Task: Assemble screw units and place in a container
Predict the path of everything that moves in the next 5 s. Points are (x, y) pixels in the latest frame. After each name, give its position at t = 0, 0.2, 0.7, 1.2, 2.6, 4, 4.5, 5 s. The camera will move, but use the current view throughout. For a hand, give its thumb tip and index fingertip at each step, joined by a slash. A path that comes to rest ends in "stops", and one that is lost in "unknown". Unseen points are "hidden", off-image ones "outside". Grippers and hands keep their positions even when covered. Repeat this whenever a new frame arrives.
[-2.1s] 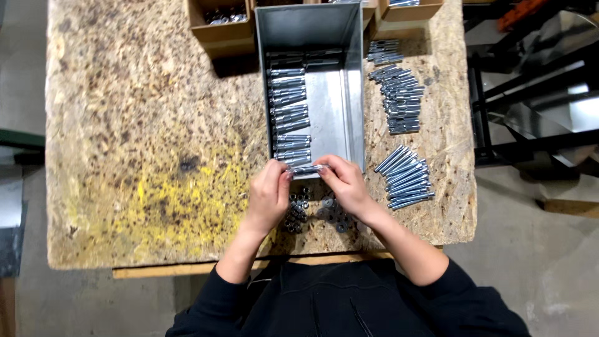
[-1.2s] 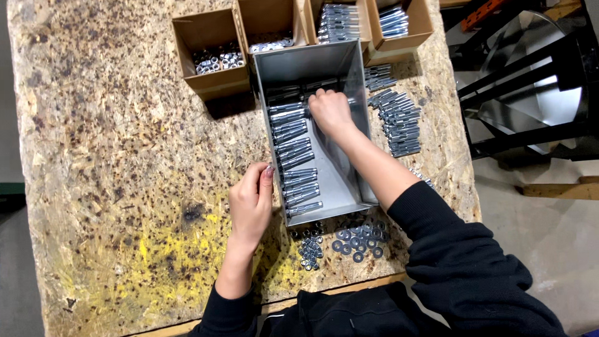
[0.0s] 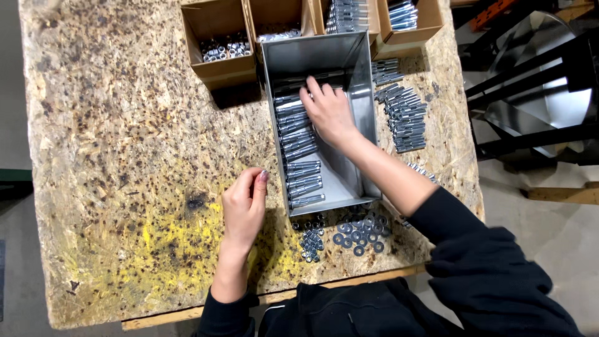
steel bolt: (432, 220) (432, 220) (432, 220) (432, 219) (483, 182) (445, 210) (436, 207) (442, 217)
slotted metal sleeve: (411, 148) (411, 148) (411, 148) (411, 148) (403, 152) (430, 209) (424, 206) (435, 216)
left hand: (261, 174)/(267, 174) (274, 173)/(273, 167) (385, 213)/(388, 208) (423, 227)/(419, 219) (397, 162)/(393, 155) (444, 216)/(436, 209) (374, 226)/(367, 216) (434, 228)/(430, 227)
right hand: (314, 100)/(305, 88) (330, 127)/(325, 109) (454, 183)/(451, 180) (446, 218)/(448, 211) (487, 195)/(480, 186) (447, 209)/(436, 198) (449, 206)/(437, 204) (449, 213)/(439, 211)

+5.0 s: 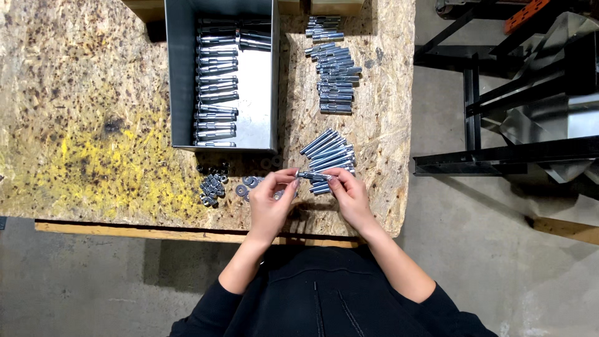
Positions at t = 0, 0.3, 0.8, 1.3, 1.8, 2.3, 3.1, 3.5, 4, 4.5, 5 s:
steel bolt: (316, 176) (303, 184) (293, 194) (287, 198) (292, 197) (297, 191) (296, 192) (297, 195) (272, 192) (227, 175) (217, 93)
slotted metal sleeve: (315, 176) (300, 185) (290, 194) (286, 198) (289, 198) (295, 191) (296, 192) (295, 196) (267, 193) (220, 174) (211, 92)
flat steel washer: (299, 174) (287, 186) (281, 195) (277, 199) (277, 198) (283, 192) (285, 192) (284, 196) (257, 192) (212, 173) (231, 106)
steel hex nut: hidden hidden (213, 203) (257, 203) (275, 198) (278, 193) (280, 193) (280, 196) (253, 192) (210, 173) (229, 106)
left hand: (298, 182)/(294, 180) (280, 190)/(281, 188) (217, 208)/(208, 205) (264, 208)/(253, 201) (271, 194)/(275, 209) (281, 196)/(277, 182) (275, 193)/(273, 185) (272, 195)/(272, 192) (250, 195)/(253, 190) (201, 170)/(207, 177) (155, 92)/(164, 93)
right hand: (330, 176)/(321, 172) (317, 185)/(308, 181) (306, 193)/(298, 191) (302, 195)/(293, 192) (303, 195)/(295, 191) (311, 190)/(302, 188) (312, 190)/(303, 188) (311, 193)/(303, 190) (287, 192)/(279, 188) (242, 174)/(235, 171) (218, 94)/(220, 96)

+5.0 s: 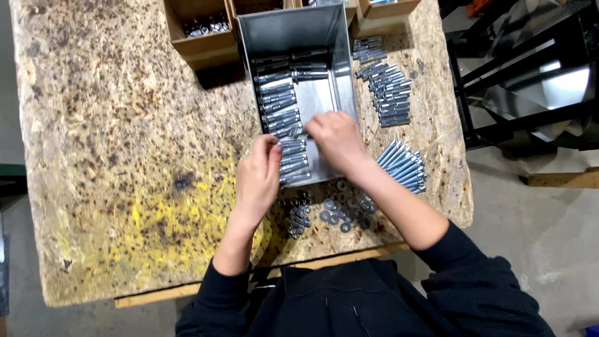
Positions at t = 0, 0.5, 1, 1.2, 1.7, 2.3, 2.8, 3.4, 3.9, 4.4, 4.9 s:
steel bolt: (307, 132) (303, 89) (303, 87) (303, 87) (313, 90) stops
steel bolt: (415, 191) (415, 191) (415, 191) (415, 191) (415, 191) (415, 191) (415, 191) (412, 205) (450, 172) (464, 155) (428, 184)
slotted metal sleeve: (304, 132) hidden hidden hidden hidden (315, 90) stops
slotted metal sleeve: (395, 124) (395, 124) (395, 124) (395, 124) (395, 124) (395, 124) (395, 124) (395, 124) (394, 129) (432, 152) (421, 186)
flat steel washer: (311, 140) (299, 90) (298, 88) (298, 88) (298, 92) (298, 92) hidden hidden hidden hidden hidden
steel hex nut: (309, 140) (296, 91) (295, 88) (295, 88) (296, 92) (296, 92) hidden hidden hidden hidden hidden
left hand: (278, 146)/(278, 144) (236, 163)/(247, 168) (232, 166)/(243, 174) (231, 169)/(242, 176) (248, 182)/(256, 189) (314, 211)/(318, 214) (388, 215)/(387, 214) (405, 155)/(405, 145) (386, 140)/(384, 132) (428, 160)/(424, 153) (428, 191)/(424, 183)
right hand: (311, 133)/(311, 134) (314, 87)/(312, 90) (317, 80)/(315, 80) (319, 79)/(317, 79) (320, 98)/(316, 97) (380, 190)/(375, 185) (433, 200)/(432, 197) (423, 201)/(423, 196) (455, 181)/(455, 177) (477, 158)/(471, 152) (437, 184)/(427, 172)

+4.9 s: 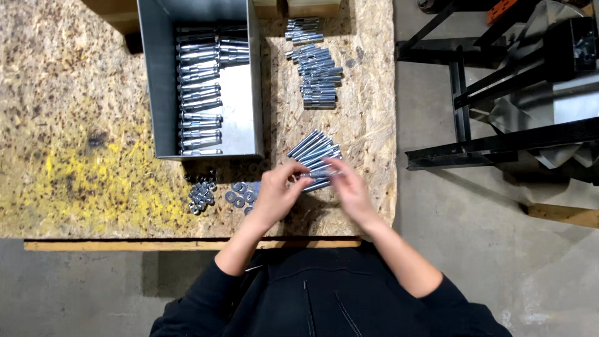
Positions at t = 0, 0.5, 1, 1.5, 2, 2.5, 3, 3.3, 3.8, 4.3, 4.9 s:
steel bolt: (319, 173) (316, 187) (314, 190) (283, 193) (254, 203) (243, 205) (211, 199) (173, 198) (175, 189) stops
slotted metal sleeve: (314, 174) (313, 187) (312, 190) (283, 193) (255, 202) (245, 205) (212, 198) (174, 198) (174, 189) stops
flat steel washer: hidden hidden hidden (267, 194) (243, 205) (232, 208) (197, 201) (156, 200) (157, 188) (152, 184) (158, 185)
steel hex nut: hidden hidden hidden hidden hidden hidden (168, 192) (144, 201) (160, 188) (149, 183) (154, 184)
left hand: (313, 180)/(311, 170) (277, 199)/(271, 189) (278, 197)/(271, 189) (263, 200)/(258, 199) (198, 212)/(197, 211) (189, 185)/(187, 180) (174, 197)/(170, 186) (145, 206)/(144, 193) (150, 184)/(163, 193) (140, 175)/(154, 178) (157, 183)/(160, 189)
right hand: (331, 174)/(322, 160) (329, 186)/(320, 183) (329, 187)/(319, 184) (299, 188)/(291, 184) (266, 198)/(257, 197) (254, 201)/(246, 198) (220, 196)/(212, 192) (189, 193)/(181, 190) (176, 190)/(171, 184) (181, 182)/(177, 179) (179, 183)/(175, 181)

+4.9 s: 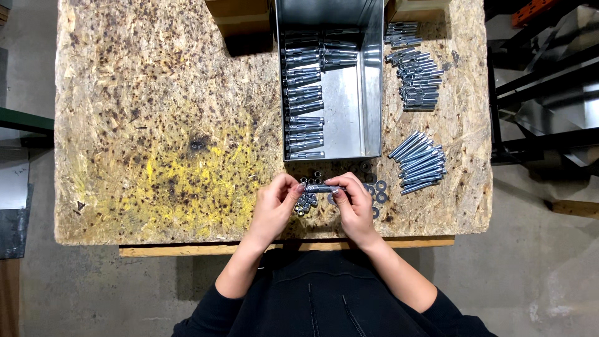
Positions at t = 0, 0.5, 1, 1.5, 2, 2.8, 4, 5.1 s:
steel bolt: (320, 188) (317, 190) (325, 183) (325, 184) (330, 183) (328, 189) hidden (336, 75)
slotted metal sleeve: (318, 188) (315, 190) (324, 183) (323, 184) (329, 183) (326, 189) hidden (335, 75)
flat steel washer: (306, 188) (303, 189) (313, 183) (310, 184) (318, 183) (314, 188) hidden (327, 75)
steel hex nut: (302, 187) (300, 189) (304, 186) (307, 183) (314, 183) (311, 187) hidden (324, 75)
assembled steel anchor bolt: hidden hidden hidden hidden hidden (306, 76) (299, 65) (304, 62)
left hand: (303, 186)/(301, 192) (295, 182)/(305, 203) (312, 196)/(315, 191) (306, 186)/(305, 178) (312, 189)/(319, 174) (310, 188)/(310, 193) (261, 154)/(268, 160) (254, 161)/(258, 168)
right hand: (336, 186)/(327, 183) (335, 190)/(326, 185) (339, 182)/(328, 178) (339, 182)/(328, 179) (345, 181)/(334, 178) (339, 186)/(329, 184) (308, 73)/(308, 66) (352, 69)/(347, 73)

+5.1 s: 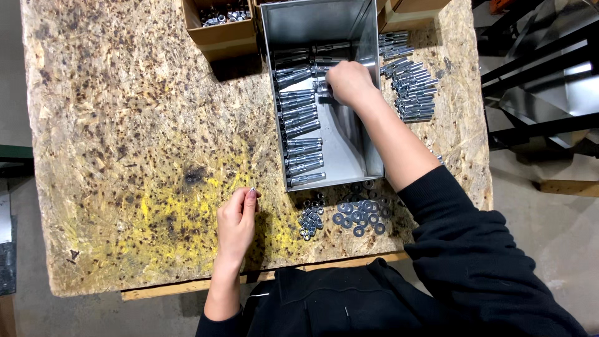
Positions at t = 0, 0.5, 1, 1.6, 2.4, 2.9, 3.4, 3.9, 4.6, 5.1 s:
assembled steel anchor bolt: (294, 80) (294, 80) (287, 82) (286, 82) (286, 83) (286, 84) (286, 84) (286, 88) (288, 86) (285, 83)
right hand: (344, 84)/(339, 88) (322, 90)/(321, 88) (288, 81)/(289, 77) (286, 82)/(287, 80) (292, 80)/(287, 81) (300, 85)/(293, 87) (297, 86)/(290, 84) (300, 92)/(289, 89) (298, 84)/(287, 84) (295, 72)/(293, 62)

